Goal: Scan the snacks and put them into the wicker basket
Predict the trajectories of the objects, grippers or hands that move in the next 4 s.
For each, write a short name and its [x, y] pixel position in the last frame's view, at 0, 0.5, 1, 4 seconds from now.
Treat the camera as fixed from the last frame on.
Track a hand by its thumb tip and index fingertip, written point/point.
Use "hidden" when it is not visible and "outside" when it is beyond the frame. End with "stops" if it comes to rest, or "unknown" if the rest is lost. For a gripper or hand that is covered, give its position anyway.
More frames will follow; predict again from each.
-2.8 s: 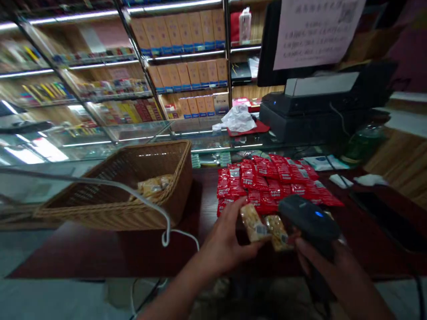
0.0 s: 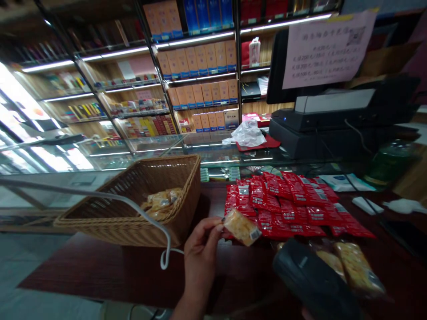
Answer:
yellow pastry in clear wrapper: [242, 228] [156, 197] [170, 195] hidden
yellow pastry in clear wrapper: [282, 247] [282, 247] [294, 262] [175, 198]
left hand: [222, 226]/[223, 227] [142, 186]/[147, 188] [286, 270]/[287, 232] [188, 203]/[179, 180]

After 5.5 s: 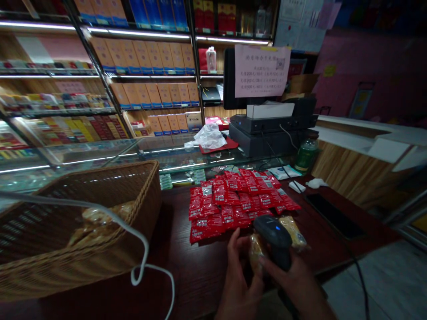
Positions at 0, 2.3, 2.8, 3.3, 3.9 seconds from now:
black handheld barcode scanner: [274, 236] hidden hidden hidden [329, 227]
yellow pastry in clear wrapper: [257, 252] [15, 236] [56, 243] hidden hidden
left hand: [255, 260]/[236, 228] outside [97, 269]/[88, 266] [180, 242]/[163, 206] [281, 253]/[283, 213]

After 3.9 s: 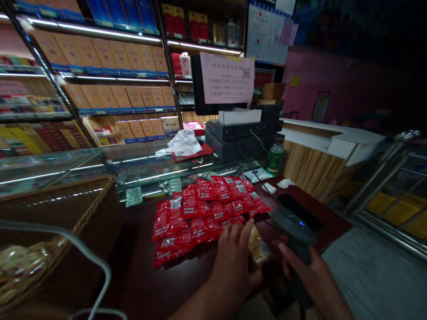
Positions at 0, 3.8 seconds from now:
black handheld barcode scanner: [294, 231] [235, 231]
yellow pastry in clear wrapper: [258, 244] outside
left hand: [252, 265]/[252, 222] [149, 258]/[154, 240]
right hand: [278, 242]/[282, 243] [219, 258]/[220, 260]

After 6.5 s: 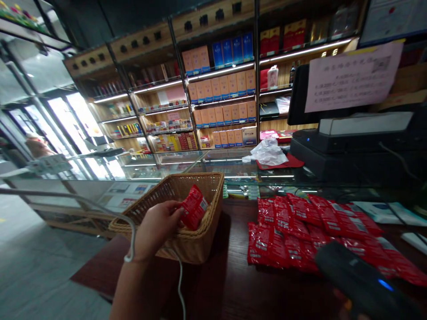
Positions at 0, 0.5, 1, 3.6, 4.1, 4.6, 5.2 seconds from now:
black handheld barcode scanner: hidden hidden [381, 268] hidden [331, 272] [330, 256] [336, 252]
red snack packet: [267, 212] [275, 210] [284, 247] [248, 213] [248, 213] [187, 197] [191, 208]
left hand: [183, 208]/[185, 210] [282, 216]/[280, 216] [279, 239]/[273, 244] [234, 235]/[236, 235] [232, 234]/[232, 231] [178, 204]/[176, 204] [256, 231]/[262, 223]

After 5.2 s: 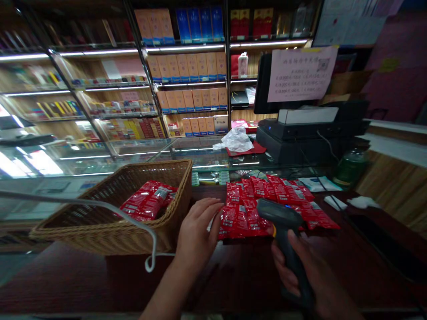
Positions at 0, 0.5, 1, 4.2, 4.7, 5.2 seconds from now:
black handheld barcode scanner: [280, 220] [291, 219] [301, 216] hidden hidden [293, 225]
red snack packet: [234, 193] [234, 193] hidden [147, 201] stops
red snack packet: [232, 223] [232, 223] [232, 223] [232, 223] [235, 220] [236, 242]
left hand: [219, 214]/[225, 206] [235, 192]/[230, 192] unknown
right hand: [286, 230]/[278, 261] [294, 231]/[286, 259] [301, 227]/[293, 251] unknown

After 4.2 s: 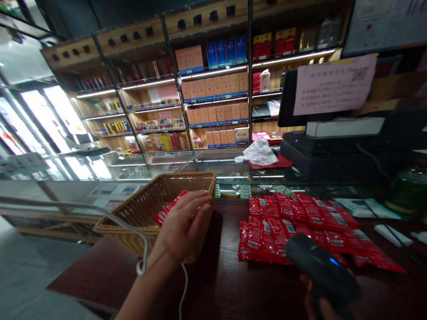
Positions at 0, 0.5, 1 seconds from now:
red snack packet: [252, 242] [261, 236] [265, 261]
left hand: [210, 211]/[217, 205] [249, 227]/[249, 231] [247, 249]/[245, 258]

